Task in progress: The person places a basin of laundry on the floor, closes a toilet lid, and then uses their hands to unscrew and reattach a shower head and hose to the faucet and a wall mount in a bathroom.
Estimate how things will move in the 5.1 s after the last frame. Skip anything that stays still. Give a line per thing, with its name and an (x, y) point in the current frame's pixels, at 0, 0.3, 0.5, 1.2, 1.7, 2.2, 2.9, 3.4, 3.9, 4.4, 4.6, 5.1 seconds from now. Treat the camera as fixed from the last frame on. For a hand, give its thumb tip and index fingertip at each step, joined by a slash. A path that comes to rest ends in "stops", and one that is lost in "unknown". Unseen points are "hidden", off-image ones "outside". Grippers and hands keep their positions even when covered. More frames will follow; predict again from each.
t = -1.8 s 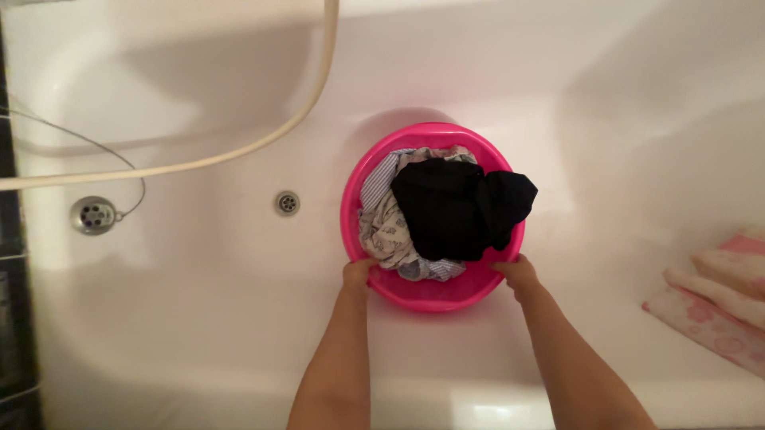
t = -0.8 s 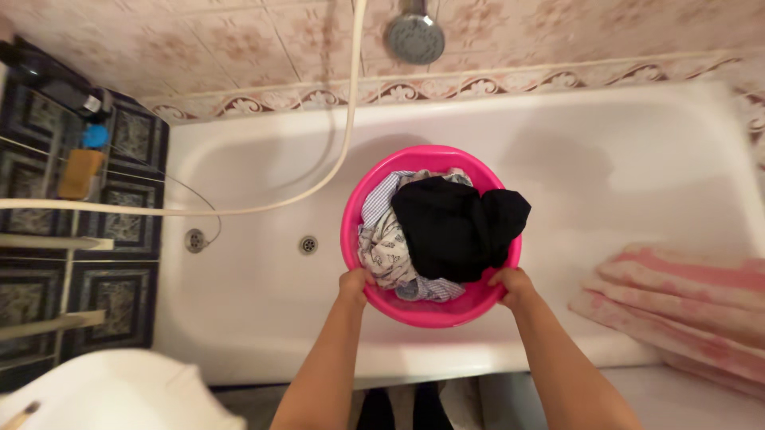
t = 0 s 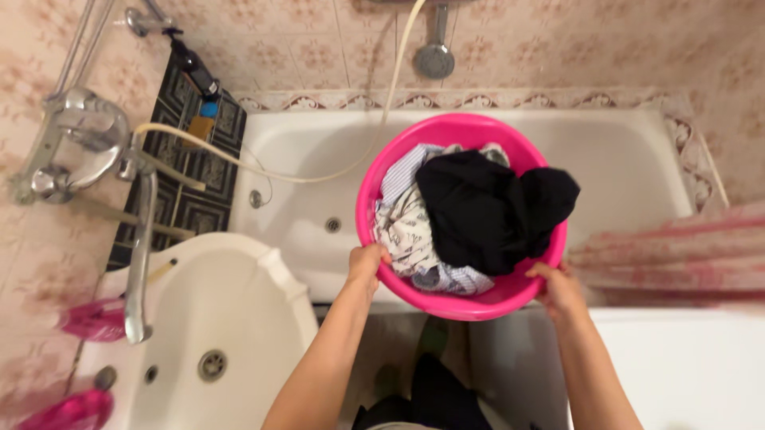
pink basin of laundry: (461, 216) (467, 245) (474, 266) (479, 292) (483, 341) (444, 348) (416, 375) (408, 382) (402, 426) outside outside outside
left hand: (385, 254)/(386, 254) (385, 289)/(385, 290) (392, 313)/(391, 312) (413, 351)/(413, 349) outside/(439, 427) outside outside outside outside outside outside outside
right hand: (531, 269)/(533, 260) (543, 310)/(542, 302) (552, 338)/(551, 329) (576, 337)/(570, 330) (585, 354)/(577, 338) (538, 363)/(535, 342) (502, 364)/(492, 345) (484, 351)/(476, 339) (483, 377)/(468, 359) (482, 385)/(462, 368) (473, 393)/(453, 373) outside/(416, 413)

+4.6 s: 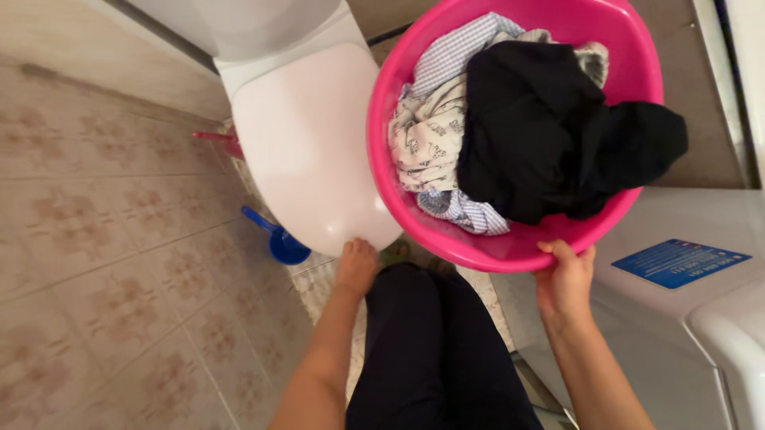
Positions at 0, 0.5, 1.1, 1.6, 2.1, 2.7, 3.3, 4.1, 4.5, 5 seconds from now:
pink basin of laundry: (515, 127) (390, 89) (338, 24) (511, 373) stops
white toilet lid: (311, 149) (361, 210) stops
left hand: (379, 263)/(371, 253) (317, 256)/(300, 255) (268, 186)/(250, 175) (259, 160)/(264, 153) (360, 184)/(368, 189) (518, 346)/(510, 332) (534, 429)/(538, 415) outside outside outside
right hand: (550, 244)/(570, 226) (459, 198)/(477, 178) (414, 154)/(435, 137) (421, 186)/(429, 191) (488, 302)/(488, 283) outside outside outside outside outside

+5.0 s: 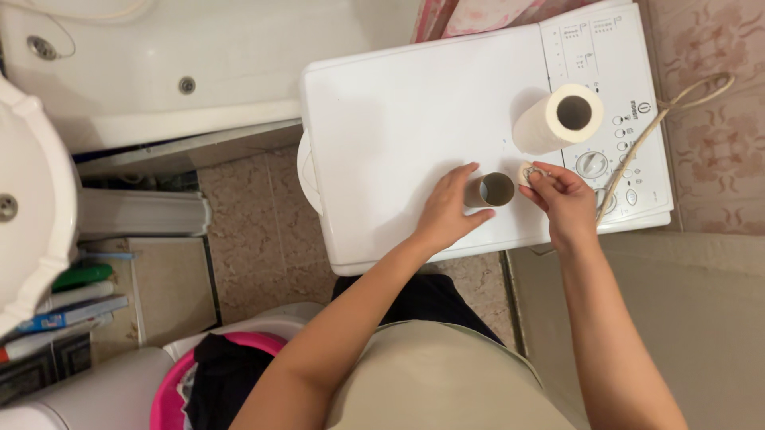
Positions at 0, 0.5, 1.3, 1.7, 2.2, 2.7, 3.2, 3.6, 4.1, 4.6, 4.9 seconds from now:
brown cardboard tube: (489, 190) (504, 188) (510, 191) (547, 181) (576, 184) (586, 182) (583, 186) (588, 182) (596, 193) (570, 218) (546, 225)
small yellow and white wrapper: (527, 174) (520, 192) hidden hidden (577, 198) (590, 197) hidden hidden hidden (578, 219) (578, 219)
left hand: (490, 211)/(475, 168) (501, 210)/(505, 173) (503, 216)/(505, 185) (538, 204)/(541, 165) (565, 207)/(569, 166) (569, 207)/(577, 166) (561, 203)/(573, 172) (563, 201)/(573, 172) (577, 213)/(588, 169) (496, 212)/(523, 169) (480, 223)/(488, 186)
right hand: (537, 179)/(535, 171) (531, 202)/(526, 184) (511, 207)/(515, 200) (538, 199)/(547, 194) (576, 207)/(576, 188) (581, 208)/(590, 191) (575, 203)/(586, 202) (579, 195)/(586, 193) (583, 219)/(612, 176) (597, 228)/(628, 193) (572, 235)/(603, 209)

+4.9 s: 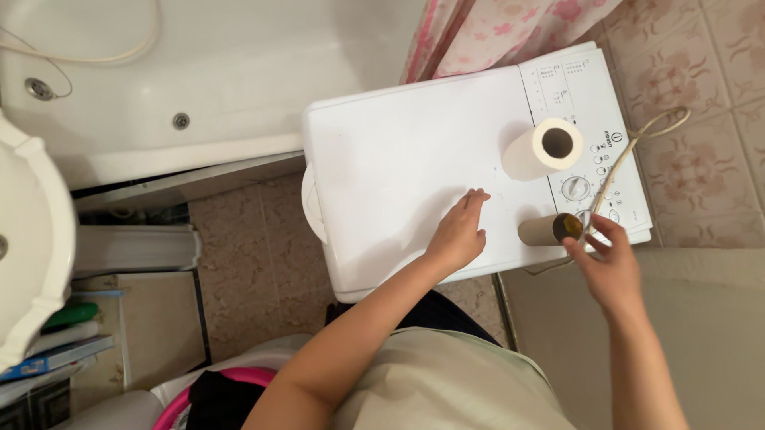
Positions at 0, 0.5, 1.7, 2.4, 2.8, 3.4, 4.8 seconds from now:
left hand: (479, 233)/(485, 197) (475, 235)/(477, 207) outside outside outside outside outside
right hand: (567, 242)/(594, 218) (562, 229)/(581, 206) (103, 163)/(118, 154) (22, 17)/(41, 10) outside outside (44, 29)/(44, 0)

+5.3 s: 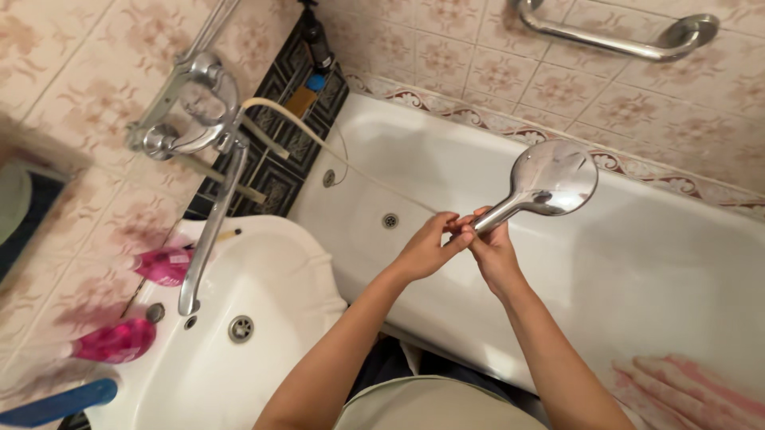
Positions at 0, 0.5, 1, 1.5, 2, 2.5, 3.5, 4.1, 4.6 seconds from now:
chrome shower head with hose: (547, 182) (447, 178) (489, 196) (465, 198) (465, 191) (453, 185) (461, 185) (467, 187) (470, 189)
long chrome faucet spout: (213, 227) (204, 232) (255, 189) (320, 141) (320, 135) stops
chrome faucet lever: (201, 105) (201, 105) (201, 105) (201, 105) (201, 105) (197, 93) (206, 90) stops
left hand: (470, 237)/(456, 215) (238, 244)/(211, 239) (289, 237)/(282, 253) (360, 127)/(370, 139) (328, 141)/(307, 133) (221, 100)/(186, 81) (222, 97)/(197, 82) (220, 100)/(197, 87) (213, 99)/(195, 85)
right hand: (466, 228)/(475, 214) (441, 235)/(460, 242) (482, 234)/(496, 252) (470, 233)/(484, 237) (462, 228)/(475, 233) (452, 217)/(465, 219) (460, 216)/(471, 220) (466, 219)/(479, 220) (471, 220)/(481, 223)

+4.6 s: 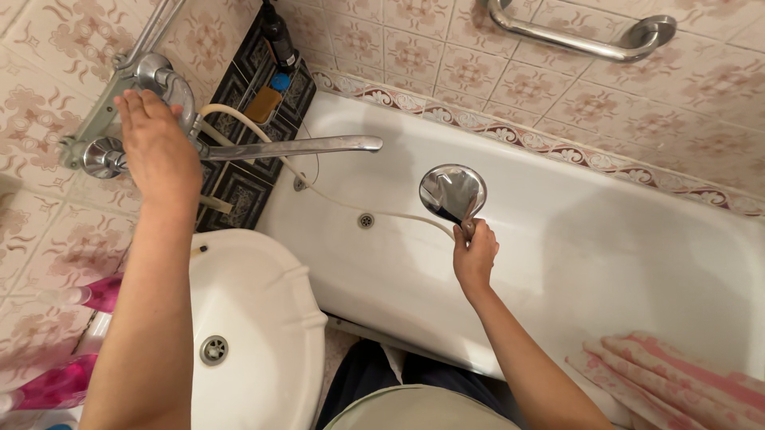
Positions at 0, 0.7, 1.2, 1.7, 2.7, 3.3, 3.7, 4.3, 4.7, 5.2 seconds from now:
chrome shower head with hose: (453, 196) (452, 199) (451, 196) (452, 204) (437, 225) (421, 198) (473, 201) (605, 244) (610, 245) (525, 209)
left hand: (167, 112)/(145, 97) (166, 103)/(153, 99) (203, 177)/(204, 178) (163, 146)/(190, 151) (278, 179)/(271, 174) (289, 207)/(288, 205) (325, 213)/(325, 212) (411, 223)/(409, 220) (417, 218)/(414, 212) (216, 153)/(166, 128)
right hand: (455, 228)/(465, 230) (454, 232)/(465, 233) (451, 231)/(463, 231) (452, 237)/(465, 239) (444, 255)/(454, 256) (443, 215)/(449, 210) (490, 230)/(496, 226) (597, 280)/(611, 280) (581, 268)/(590, 278) (508, 244)/(522, 249)

